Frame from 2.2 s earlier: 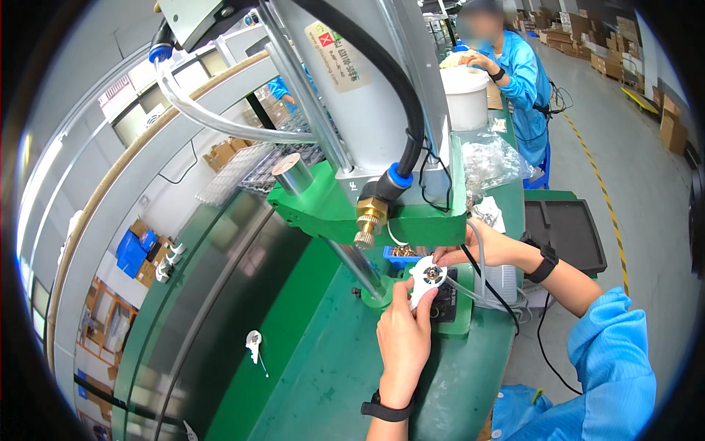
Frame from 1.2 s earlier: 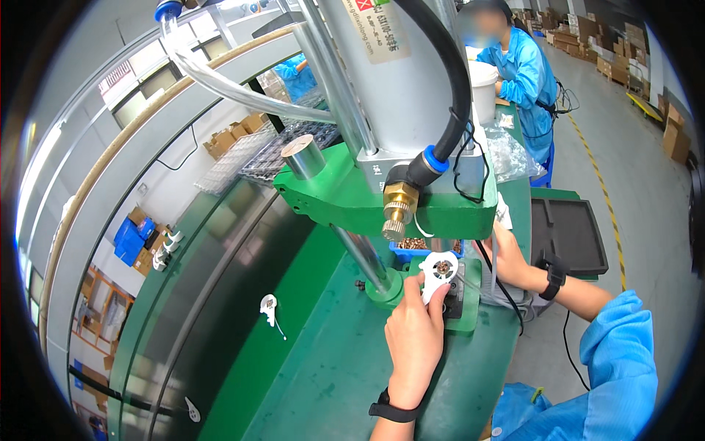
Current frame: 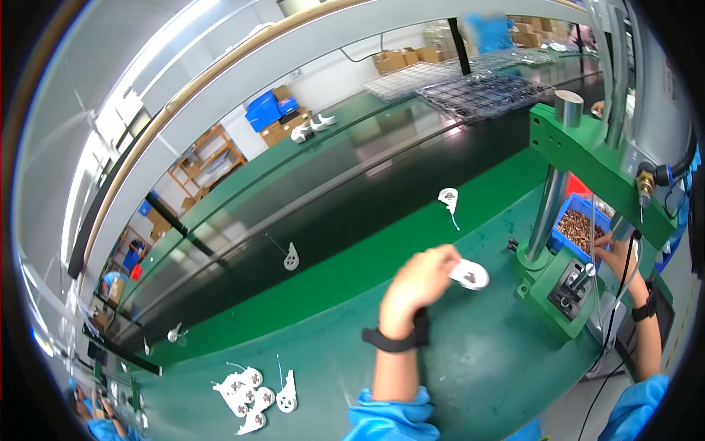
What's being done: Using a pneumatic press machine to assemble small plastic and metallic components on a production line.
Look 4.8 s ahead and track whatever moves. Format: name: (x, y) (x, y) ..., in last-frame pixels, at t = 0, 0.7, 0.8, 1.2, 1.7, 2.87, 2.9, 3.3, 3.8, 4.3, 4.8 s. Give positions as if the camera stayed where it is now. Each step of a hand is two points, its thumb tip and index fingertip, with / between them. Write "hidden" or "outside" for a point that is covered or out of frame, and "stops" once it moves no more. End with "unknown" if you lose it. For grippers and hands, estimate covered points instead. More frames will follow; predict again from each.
white plastic housing with metal hub: (469, 276) (355, 239) stops
white plastic housing with metal hub: (291, 259) (309, 252) (311, 251) (319, 247) (589, 260) (569, 270) (569, 271) (564, 271) (563, 270) (560, 271) (556, 272)
left hand: (454, 261)/(453, 261) (295, 269)/(295, 260) (292, 274)/(288, 267) (323, 249)/(307, 251) (578, 273)/(573, 248) (568, 282)/(556, 269) stops
right hand: (597, 251)/(600, 243) (597, 257)/(597, 251) (597, 259)/(597, 254) (610, 265)/(611, 259) (618, 290)/(618, 284) (595, 281)/(594, 274) (595, 282)/(594, 274) (612, 262)/(610, 255) (588, 256)/(586, 249) (581, 274)/(578, 261) (596, 279)/(602, 262)

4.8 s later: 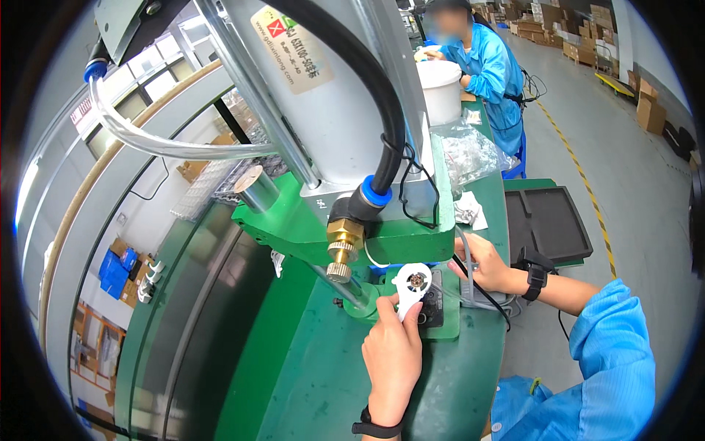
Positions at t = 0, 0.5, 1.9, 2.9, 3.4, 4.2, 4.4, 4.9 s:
white plastic housing with metal hub: (412, 284) (412, 286) (271, 320) stops
white plastic housing with metal hub: hidden hidden (213, 440) (302, 359) (424, 283) (420, 292) (422, 293) (423, 287)
left hand: (417, 305)/(397, 304) (413, 311)/(402, 304) outside (323, 364)/(292, 347) (446, 287)/(414, 271) (432, 306)/(406, 297) stops
right hand: (455, 263)/(450, 246) (414, 253)/(411, 242) (470, 238)/(469, 229) (486, 249)/(487, 244) (511, 257)/(510, 251) (471, 264)/(465, 260) (474, 257)/(465, 253) (444, 267)/(438, 260)

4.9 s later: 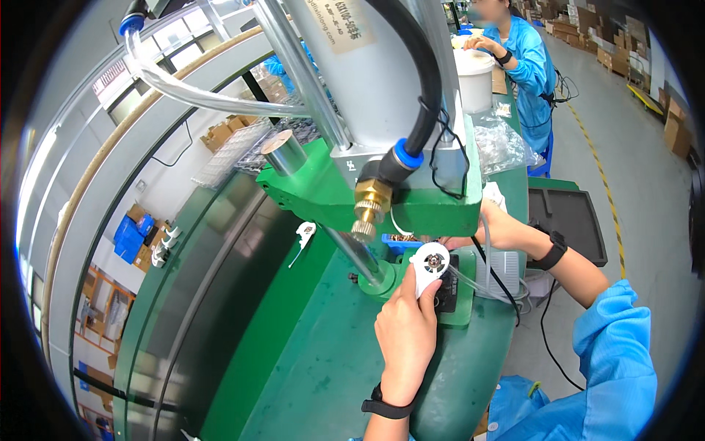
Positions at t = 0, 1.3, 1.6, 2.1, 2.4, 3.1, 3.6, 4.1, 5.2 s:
white plastic housing with metal hub: (430, 265) (435, 267) (436, 268) (457, 243) (425, 251) (256, 315) stops
white plastic housing with metal hub: (199, 414) (199, 414) (199, 414) (199, 414) (199, 414) (197, 394) (289, 334) (444, 262) (447, 255)
left hand: (435, 283)/(412, 269) (439, 281)/(413, 268) (440, 283)/(416, 270) (419, 265)/(418, 257) (371, 285)/(377, 279) (223, 389)/(217, 382) (314, 308)/(313, 299) (418, 263)/(417, 252) (422, 263)/(419, 250)
right hand: (450, 245)/(445, 238) (463, 236)/(460, 220) (445, 234)/(431, 214) (433, 221)/(434, 216) (457, 223)/(454, 216) (481, 234)/(478, 225) (487, 233)/(485, 227) (502, 237)/(501, 233) (497, 245)/(494, 241)

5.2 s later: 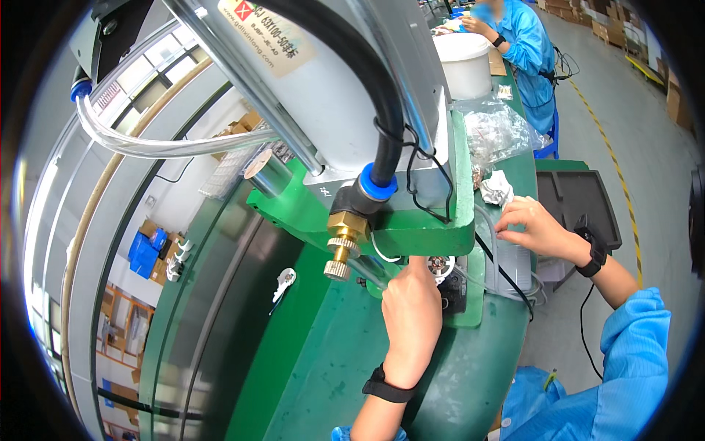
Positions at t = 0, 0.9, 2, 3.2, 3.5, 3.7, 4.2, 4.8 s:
white plastic housing with metal hub: (438, 267) (444, 269) (423, 282) (422, 273) (421, 279) (417, 282) (419, 276) (287, 316)
left hand: (425, 264)/(422, 250) (419, 265)/(419, 259) (420, 292)/(415, 276) (430, 287)/(424, 286) (427, 287)/(422, 287) (423, 288)/(419, 288) (423, 280)/(419, 280) (282, 329)/(279, 316)
right hand: (503, 237)/(500, 233) (486, 241)/(480, 237) (490, 220)/(481, 212) (481, 236)/(471, 211) (472, 230)/(464, 209) (444, 221)/(432, 203) (436, 221)/(429, 215) (481, 201)/(481, 193)

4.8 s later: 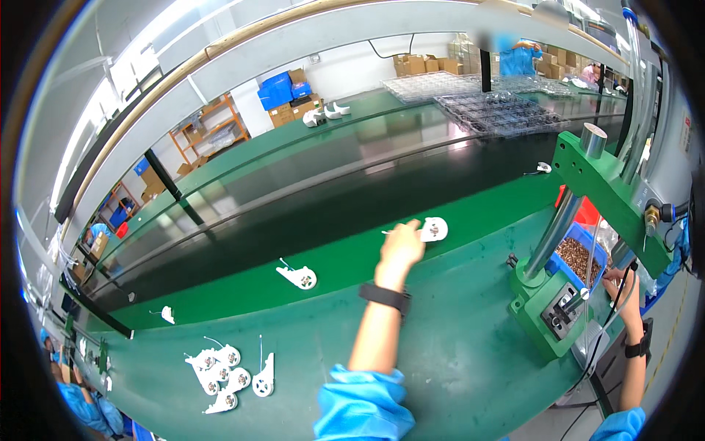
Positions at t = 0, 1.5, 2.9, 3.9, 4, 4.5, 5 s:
white plastic housing with metal hub: (433, 229) (501, 205) (501, 205) hidden hidden hidden hidden
white plastic housing with metal hub: (300, 277) (595, 286) (570, 295) (564, 298) (563, 298) (560, 301) (553, 303)
left hand: (408, 235)/(412, 224) (568, 283)/(551, 290) (561, 290)/(553, 290) stops
right hand: (607, 282)/(611, 276) (609, 317)/(612, 314) (586, 309)/(587, 308) (582, 296)/(582, 274) (579, 300)/(578, 279) (594, 301)/(602, 280) (589, 286)/(591, 280)

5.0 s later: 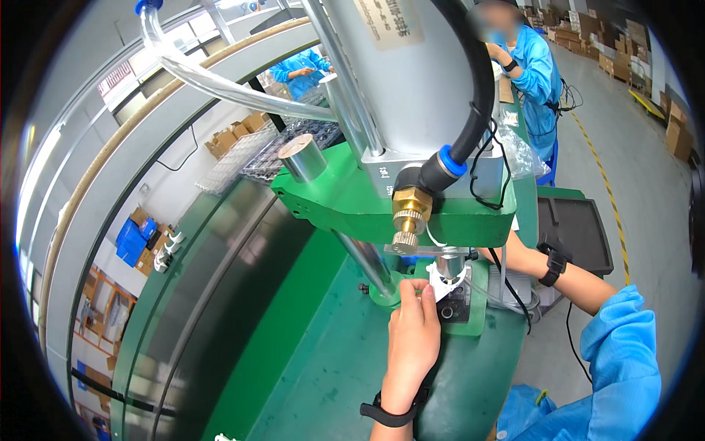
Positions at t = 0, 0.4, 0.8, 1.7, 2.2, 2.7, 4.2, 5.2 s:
white plastic housing with metal hub: (445, 280) (448, 279) (461, 261) (281, 306) (281, 306) (281, 306) (281, 306) hidden
white plastic housing with metal hub: (224, 438) (224, 438) (224, 438) (246, 412) (334, 340) (485, 275) (459, 285) (454, 280)
left hand: (429, 288)/(425, 290) (434, 286)/(430, 289) (414, 289)/(417, 286) (254, 389)/(236, 403) (336, 302)/(341, 286) (464, 283)/(427, 262) (456, 294)/(426, 277) (452, 291)/(426, 271)
right hand: (470, 236)/(468, 228) (451, 249)/(442, 229) (460, 233)/(456, 224) (472, 224)/(479, 215) (480, 235)/(479, 226) (499, 241)/(500, 236) (494, 225)/(486, 217) (456, 269)/(442, 240)

